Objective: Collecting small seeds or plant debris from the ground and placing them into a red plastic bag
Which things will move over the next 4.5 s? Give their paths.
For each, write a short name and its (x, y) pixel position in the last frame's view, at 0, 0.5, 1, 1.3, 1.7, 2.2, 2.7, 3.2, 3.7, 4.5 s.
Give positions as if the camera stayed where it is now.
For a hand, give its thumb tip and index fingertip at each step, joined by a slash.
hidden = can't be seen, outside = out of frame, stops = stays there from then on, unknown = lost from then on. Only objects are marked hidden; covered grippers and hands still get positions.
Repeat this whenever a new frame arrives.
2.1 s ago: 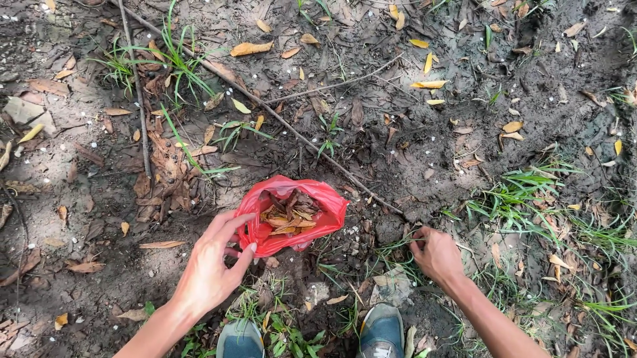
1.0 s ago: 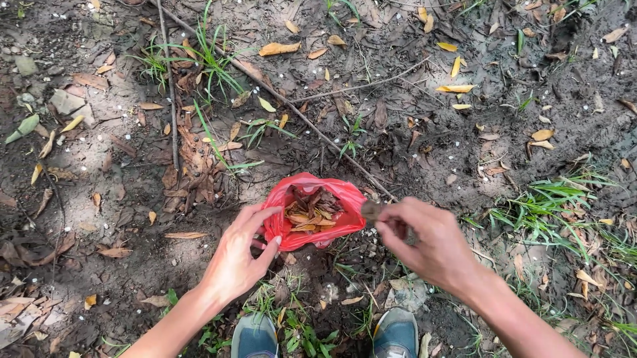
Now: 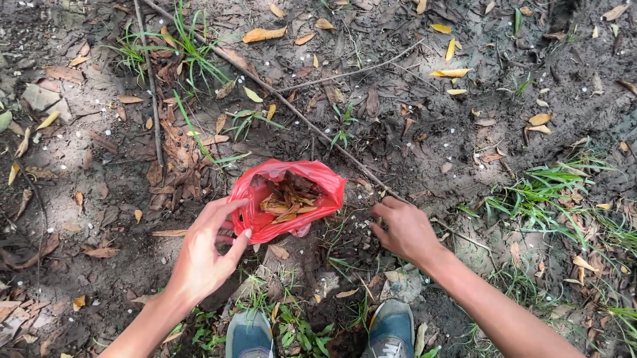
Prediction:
right hand: (370, 225)/(370, 209) (353, 204)/(355, 208) (357, 186)/(356, 190) (321, 196)/(318, 179) (343, 225)/(347, 221) (340, 226)/(346, 224) (343, 226)/(350, 225) (316, 216)/(319, 214) (394, 173)/(410, 191) (440, 259)/(441, 259)

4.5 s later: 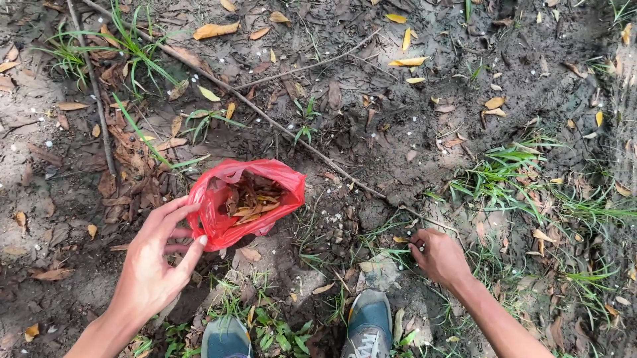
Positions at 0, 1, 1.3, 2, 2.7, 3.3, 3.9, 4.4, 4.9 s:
red plastic bag: (245, 201) (246, 200) (256, 199) (257, 198) (259, 200) (251, 202) stops
left hand: (202, 243)/(198, 207) (204, 241)/(201, 207) (217, 238)/(215, 205) (211, 239)/(213, 207) (215, 243)/(216, 210) (206, 251)/(178, 193) (230, 302)/(219, 305) (241, 303)/(239, 282) (235, 295)/(230, 269)
right hand: (412, 244)/(413, 244) (409, 236)/(409, 238) (383, 202)/(384, 201) (338, 277)/(336, 274) (336, 284)/(335, 292) (288, 248)/(284, 242) (337, 296)/(340, 289) (325, 285)/(324, 275) (326, 285)/(322, 274)

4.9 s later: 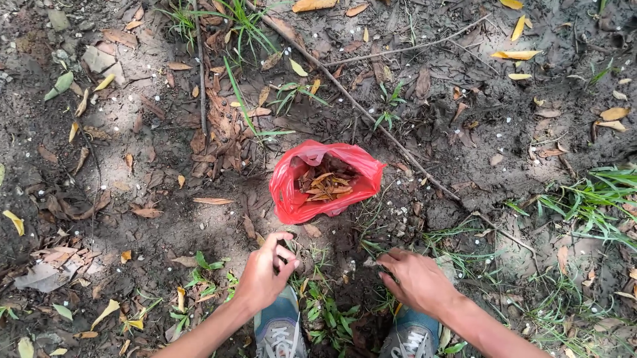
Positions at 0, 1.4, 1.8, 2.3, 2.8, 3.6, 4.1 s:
red plastic bag: (325, 180) (325, 180) (325, 180) (325, 180) (325, 180) (325, 180) (320, 160)
left hand: (296, 263)/(293, 238) (280, 255)/(281, 256) (298, 275)/(299, 263) (301, 275)/(302, 247) (302, 273)/(305, 243) (310, 256)/(314, 225) (277, 201)/(281, 193)
right hand: (381, 274)/(379, 262) (378, 264)/(377, 252) (379, 269)/(375, 258) (378, 274)/(372, 265) (365, 269)/(363, 269) (382, 276)/(377, 264) (388, 267)/(395, 268)

